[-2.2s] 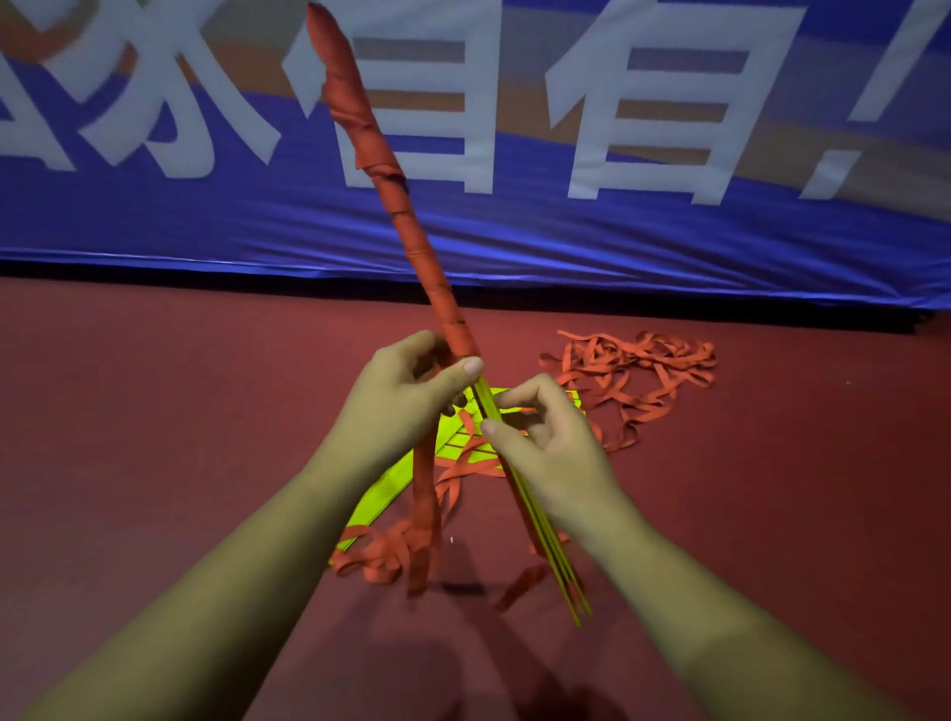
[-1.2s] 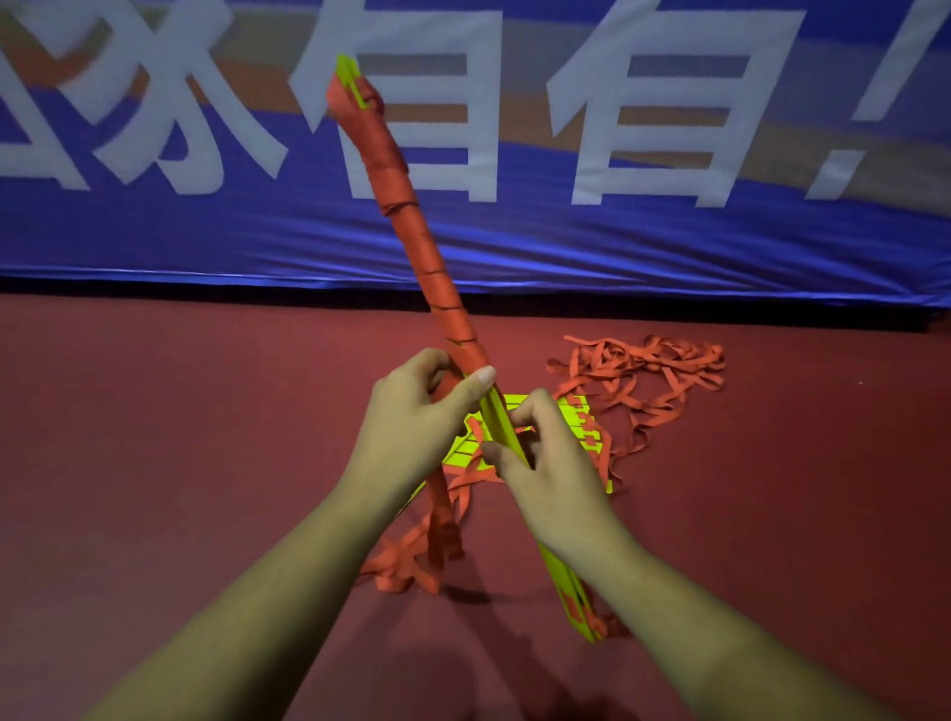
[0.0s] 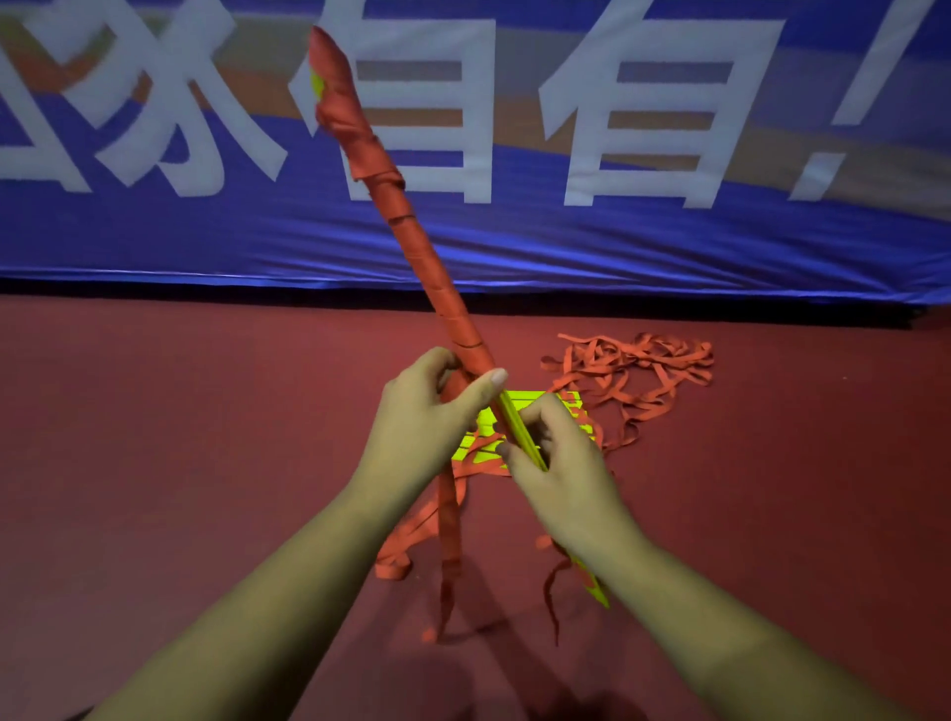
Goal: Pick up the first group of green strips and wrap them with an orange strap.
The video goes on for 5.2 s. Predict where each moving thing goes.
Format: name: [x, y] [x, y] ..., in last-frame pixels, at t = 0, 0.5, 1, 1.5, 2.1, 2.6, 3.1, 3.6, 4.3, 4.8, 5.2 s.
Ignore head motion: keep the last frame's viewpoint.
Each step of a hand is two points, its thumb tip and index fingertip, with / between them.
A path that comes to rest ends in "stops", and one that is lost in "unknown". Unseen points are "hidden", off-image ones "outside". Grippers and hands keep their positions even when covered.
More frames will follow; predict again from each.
green strip bundle wrapped in orange strap: [459, 327] [456, 363] [483, 331] [459, 328] [469, 310] [468, 313] [478, 300] [458, 323] [463, 304] [462, 300] [465, 283]
left hand: [505, 374]/[480, 382] [456, 391]/[468, 391] [492, 369]/[476, 377] [475, 361]/[473, 362] [493, 358]/[473, 371] [473, 360]/[484, 349] [471, 365]/[472, 364] [479, 374]/[483, 366] [473, 366]/[476, 369] [505, 369]/[481, 380] [477, 366]/[486, 351]
right hand: [497, 450]/[513, 440] [497, 473]/[480, 445] [510, 405]/[490, 393] [502, 405]/[486, 416] [504, 414]/[504, 394] [511, 398]/[475, 405] [512, 408]/[498, 388] [508, 423]/[502, 412] [515, 426]/[490, 418] [495, 422]/[499, 404] [514, 393]/[478, 408]

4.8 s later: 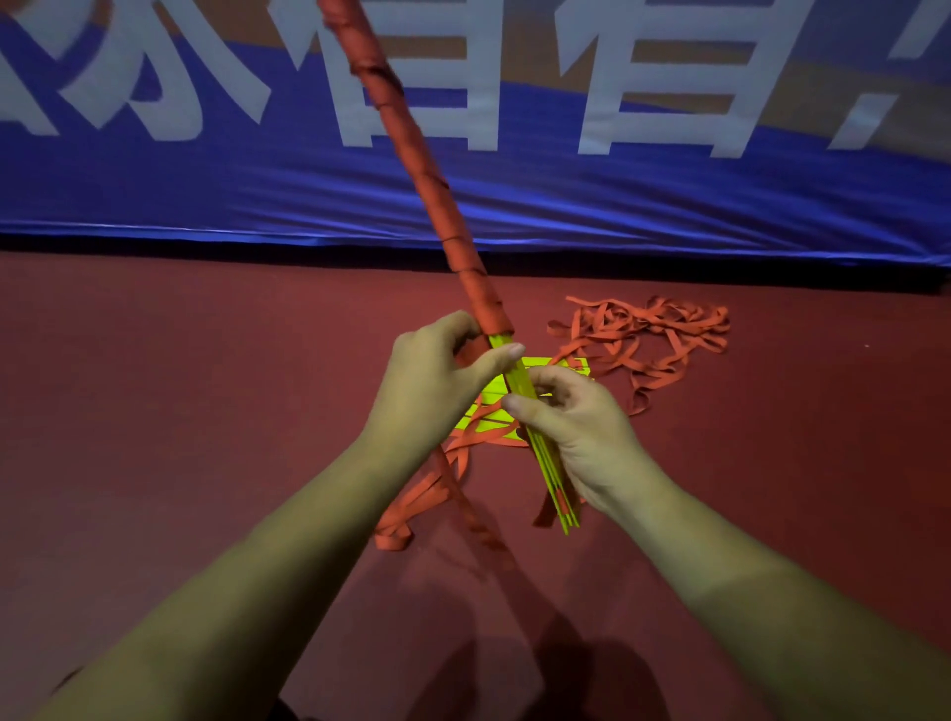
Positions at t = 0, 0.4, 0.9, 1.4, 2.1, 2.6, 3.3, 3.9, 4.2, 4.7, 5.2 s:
green strip bundle wrapped in orange strap: [465, 260] [470, 239] [474, 237] [458, 238] [481, 229] [442, 240] [444, 226] [383, 238] [392, 239] [490, 317] [499, 331]
left hand: [516, 343]/[487, 356] [482, 339]/[493, 322] [481, 335]/[485, 335] [489, 338]/[497, 318] [480, 334]/[485, 338] [483, 342]/[487, 334] [472, 330]/[459, 322] [446, 337]/[442, 331] [422, 356]/[425, 339] [501, 421]/[510, 396] [526, 403]/[523, 399]
right hand: [502, 404]/[508, 383] [526, 372]/[483, 387] [534, 371]/[518, 373] [530, 380]/[515, 369] [553, 355]/[518, 386] [507, 410]/[503, 383] [524, 395]/[500, 372] [497, 458]/[510, 436] [518, 494]/[526, 482] [520, 430]/[529, 373] [523, 417]/[533, 405]

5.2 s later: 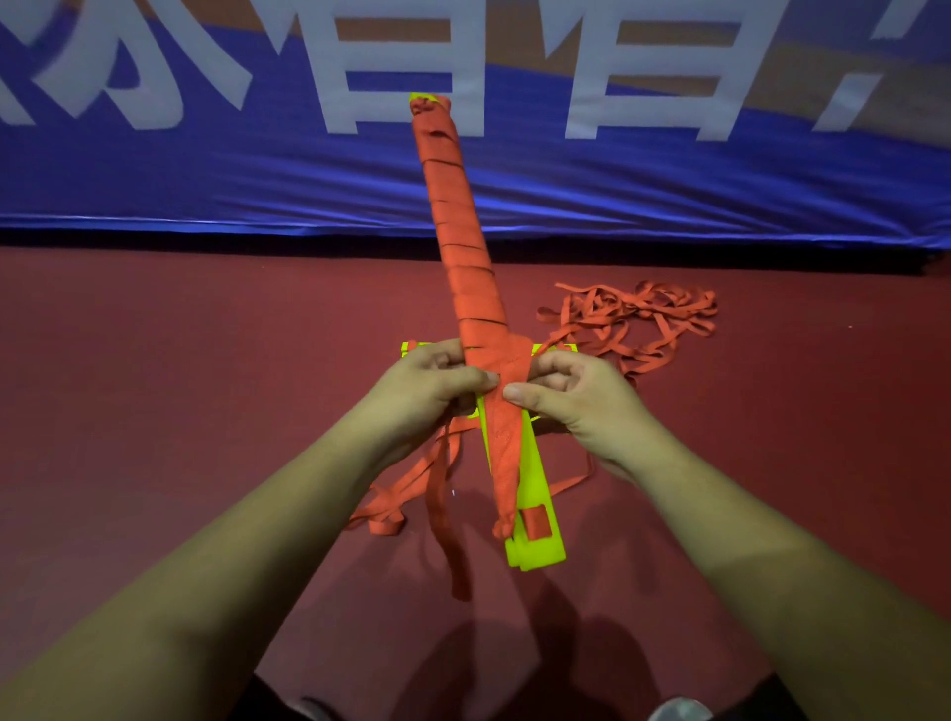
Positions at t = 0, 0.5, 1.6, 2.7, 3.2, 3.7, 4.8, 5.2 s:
green strip bundle wrapped in orange strap: [480, 312] [484, 330] [432, 290] [443, 292] [416, 267] [458, 217] [421, 270] [394, 289]
left hand: [506, 382]/[505, 380] [495, 379]/[498, 376] [498, 345]/[487, 371] [510, 337]/[487, 370] [463, 359]/[469, 348] [447, 332]/[450, 345] [459, 354]/[446, 366] [459, 364]/[458, 365]
right hand: [505, 396]/[515, 384] [503, 382]/[523, 386] [512, 398]/[513, 380] [523, 408]/[529, 385] [497, 401]/[484, 422] [516, 370]/[510, 369] [507, 405]/[509, 385] [475, 407]/[483, 401]

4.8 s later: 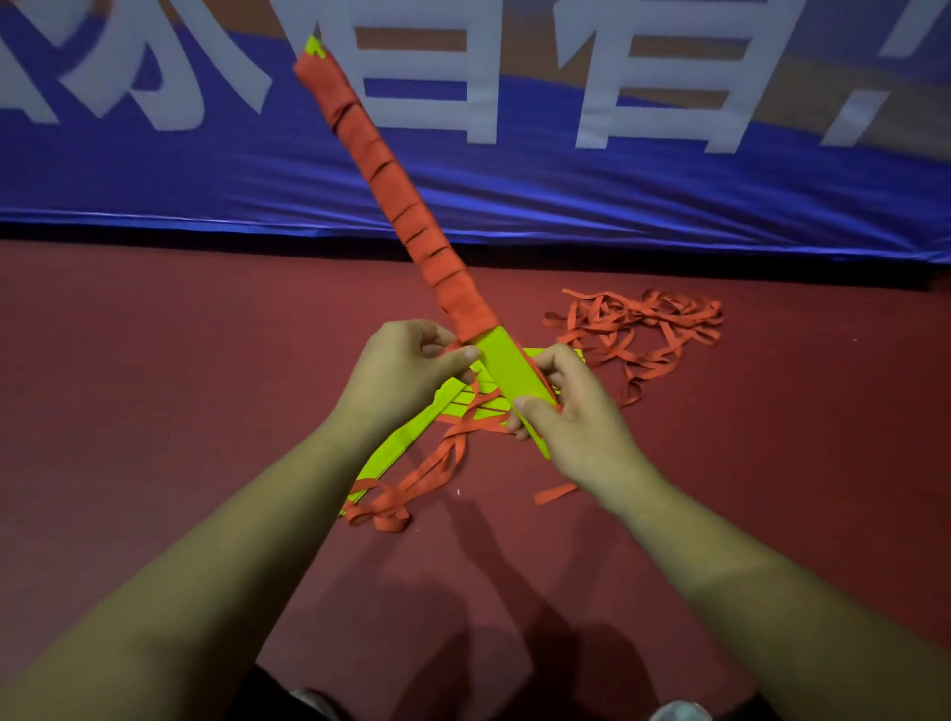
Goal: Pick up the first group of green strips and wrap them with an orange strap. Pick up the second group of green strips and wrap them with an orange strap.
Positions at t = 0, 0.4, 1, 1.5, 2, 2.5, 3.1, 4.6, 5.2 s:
green strip bundle wrapped in orange strap: [441, 268] [415, 285] [465, 254] [420, 259] [519, 288] [654, 372] [684, 486] [676, 500] [676, 500]
bunch of green strips threaded on orange strap: [404, 436] [404, 436] [404, 436] [404, 436] [404, 436] [404, 436] [404, 436] [414, 420] [428, 447]
left hand: [475, 349]/[463, 360] [475, 359]/[474, 359] [477, 352]/[485, 354] [495, 341]/[472, 369] [540, 373]/[548, 368] [675, 427]/[657, 391] [708, 519]/[687, 495] [387, 457]/[371, 454] [412, 505]/[409, 501]
right hand: [521, 399]/[523, 380] [490, 400]/[498, 394] [514, 391]/[513, 383] [501, 386]/[498, 350] [566, 397]/[564, 355] [703, 449]/[702, 417] [721, 540]/[719, 520] [454, 454]/[461, 448] [422, 478]/[427, 489]

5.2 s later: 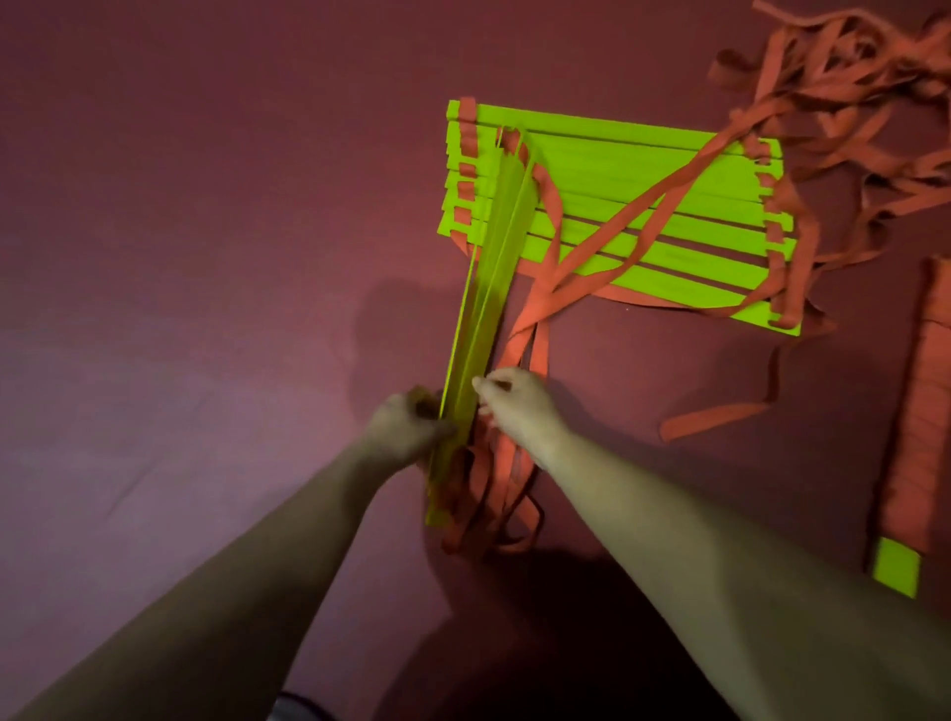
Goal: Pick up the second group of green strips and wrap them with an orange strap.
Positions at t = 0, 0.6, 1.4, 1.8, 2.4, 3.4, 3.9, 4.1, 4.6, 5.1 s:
bunch of green strips threaded on orange strap: [478, 312] [549, 302] [885, 706] [826, 584] [769, 553] [769, 574] [731, 565] [719, 567] [727, 587] [693, 576]
left hand: [451, 430]/[445, 422] [531, 350]/[523, 371] unknown
right hand: [471, 380]/[478, 396] [585, 373]/[566, 362] unknown

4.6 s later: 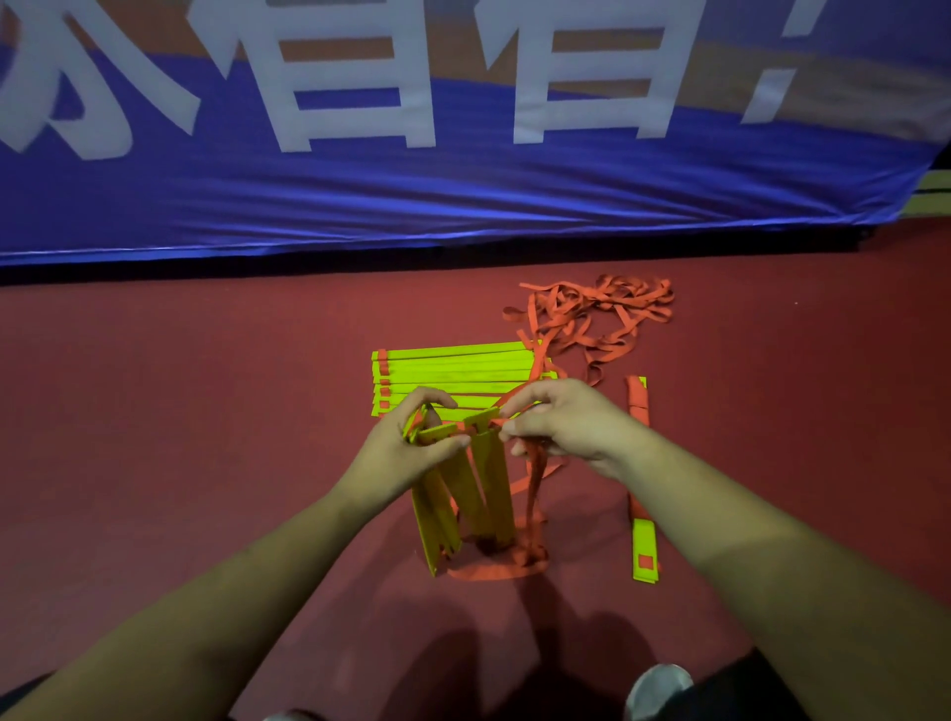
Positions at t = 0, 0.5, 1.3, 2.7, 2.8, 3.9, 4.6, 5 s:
bunch of green strips threaded on orange strap: [461, 488] [457, 489] [459, 489] [492, 442] [497, 442] [497, 415] [515, 434] [500, 460]
left hand: [470, 441]/[456, 409] [453, 428]/[461, 402] [473, 436]/[483, 417] [389, 318]/[372, 329] [397, 318]/[370, 318] [380, 316]/[358, 341] [396, 312]/[391, 291] [360, 301]/[361, 287]
right hand: [507, 430]/[503, 417] [520, 448]/[515, 429] [523, 425]/[516, 423] [463, 461]/[475, 447] [468, 458]/[481, 453] [492, 444]/[491, 386] [491, 461]/[470, 418] [460, 472]/[460, 434]

